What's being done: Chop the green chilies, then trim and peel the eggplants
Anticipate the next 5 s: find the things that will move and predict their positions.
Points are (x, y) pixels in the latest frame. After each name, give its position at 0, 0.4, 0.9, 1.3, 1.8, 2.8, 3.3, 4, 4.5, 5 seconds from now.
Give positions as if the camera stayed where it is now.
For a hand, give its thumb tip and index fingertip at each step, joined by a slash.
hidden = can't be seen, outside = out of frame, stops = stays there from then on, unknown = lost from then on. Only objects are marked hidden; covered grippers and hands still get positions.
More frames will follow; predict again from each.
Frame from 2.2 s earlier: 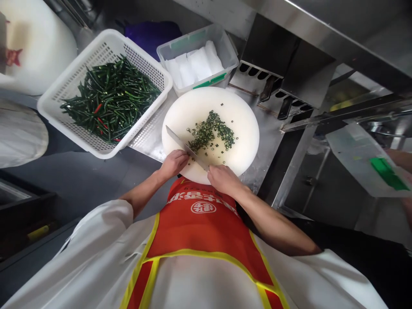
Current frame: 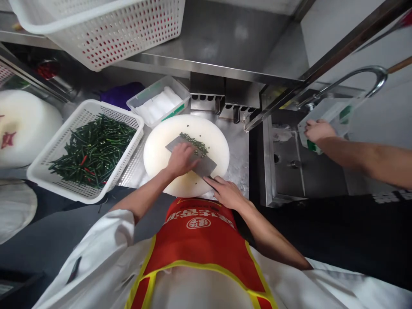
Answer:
steel cleaver with black handle: (199, 163) (198, 181) (207, 155) (221, 158) (222, 184) (182, 175) (160, 109) (215, 161) (202, 168) (178, 161)
pile of chopped green chilies: (196, 145) (196, 145) (193, 152) (189, 151) (189, 147) (190, 150) (171, 98) (167, 100) stops
small portion of chopped green chilies: hidden hidden hidden hidden hidden hidden (192, 141) (192, 141) (184, 151) (178, 143)
left hand: (198, 159)/(196, 150) (193, 132)/(190, 123) (188, 152)/(189, 143) (172, 156)/(167, 148) (195, 168)/(198, 154) (192, 159)/(193, 150) (176, 103)/(176, 97) (197, 127)/(201, 127) (180, 155)/(185, 157) (181, 146)/(182, 139)
right hand: (216, 191)/(203, 177) (229, 225)/(217, 201) (214, 188)/(212, 172) (229, 195)/(226, 186) (218, 218)/(217, 209) (164, 199)/(170, 199) (154, 123)/(159, 125) (199, 183)/(204, 188) (187, 194)/(191, 199) (162, 186)/(166, 186)

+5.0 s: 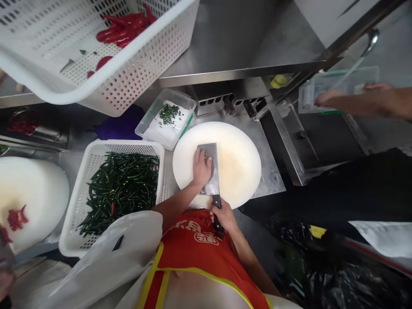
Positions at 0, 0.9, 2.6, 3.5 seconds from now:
steel cleaver with black handle: (212, 175) (209, 140) (219, 171) (239, 168)
left hand: (210, 158)/(205, 151) (172, 116)/(170, 111) (134, 186)/(132, 184) (190, 179)/(191, 164)
right hand: (209, 207)/(212, 205) (212, 168)/(215, 165) (218, 204)/(224, 198) (244, 201)/(245, 193)

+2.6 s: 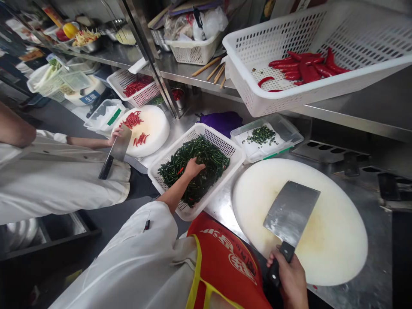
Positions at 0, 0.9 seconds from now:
steel cleaver with black handle: (291, 216) (325, 235)
left hand: (204, 166)/(203, 163) (266, 197)/(274, 186)
right hand: (270, 245)/(276, 247) (311, 275)/(312, 270)

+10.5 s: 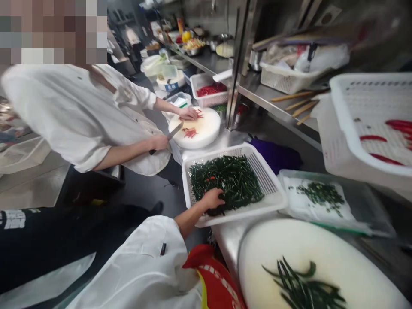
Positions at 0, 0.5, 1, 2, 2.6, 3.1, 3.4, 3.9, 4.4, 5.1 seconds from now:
handful of whole green chilies: (306, 288) (306, 288) (306, 288) (296, 294) (309, 305) (309, 305) (309, 305) (309, 305) (309, 305) (308, 295)
left hand: (222, 201)/(222, 191) (219, 185)/(217, 182) (222, 197)/(221, 186) outside/(323, 308) (349, 303)/(352, 300) (341, 293)/(340, 294) (345, 298)/(338, 294) (345, 293)/(338, 293) (344, 292)/(337, 293) (320, 307)/(313, 285)

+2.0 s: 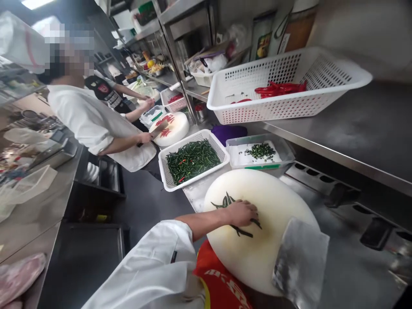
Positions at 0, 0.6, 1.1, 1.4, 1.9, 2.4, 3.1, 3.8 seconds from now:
steel cleaver with black handle: hidden hidden hidden (311, 253) (289, 233) (289, 228) (290, 237) (296, 246)
left hand: (251, 224)/(255, 222) (267, 211)/(271, 210) (266, 209)/(268, 212) (267, 210)/(266, 211) (267, 208)/(267, 211) (266, 207)/(265, 211) (248, 218)/(249, 210) (257, 200)/(257, 201)

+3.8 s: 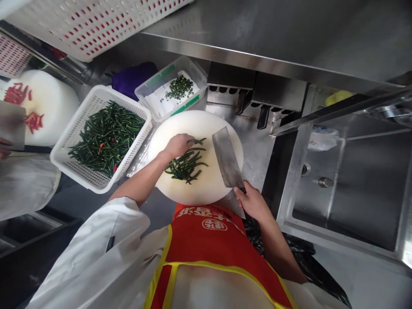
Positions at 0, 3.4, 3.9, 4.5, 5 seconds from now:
steel cleaver with black handle: (227, 160) hidden hidden (228, 160) (221, 184)
left hand: (193, 143)/(194, 144) (147, 219)/(150, 216) (143, 229)/(148, 222) (126, 216)/(136, 207) (196, 168)/(197, 149)

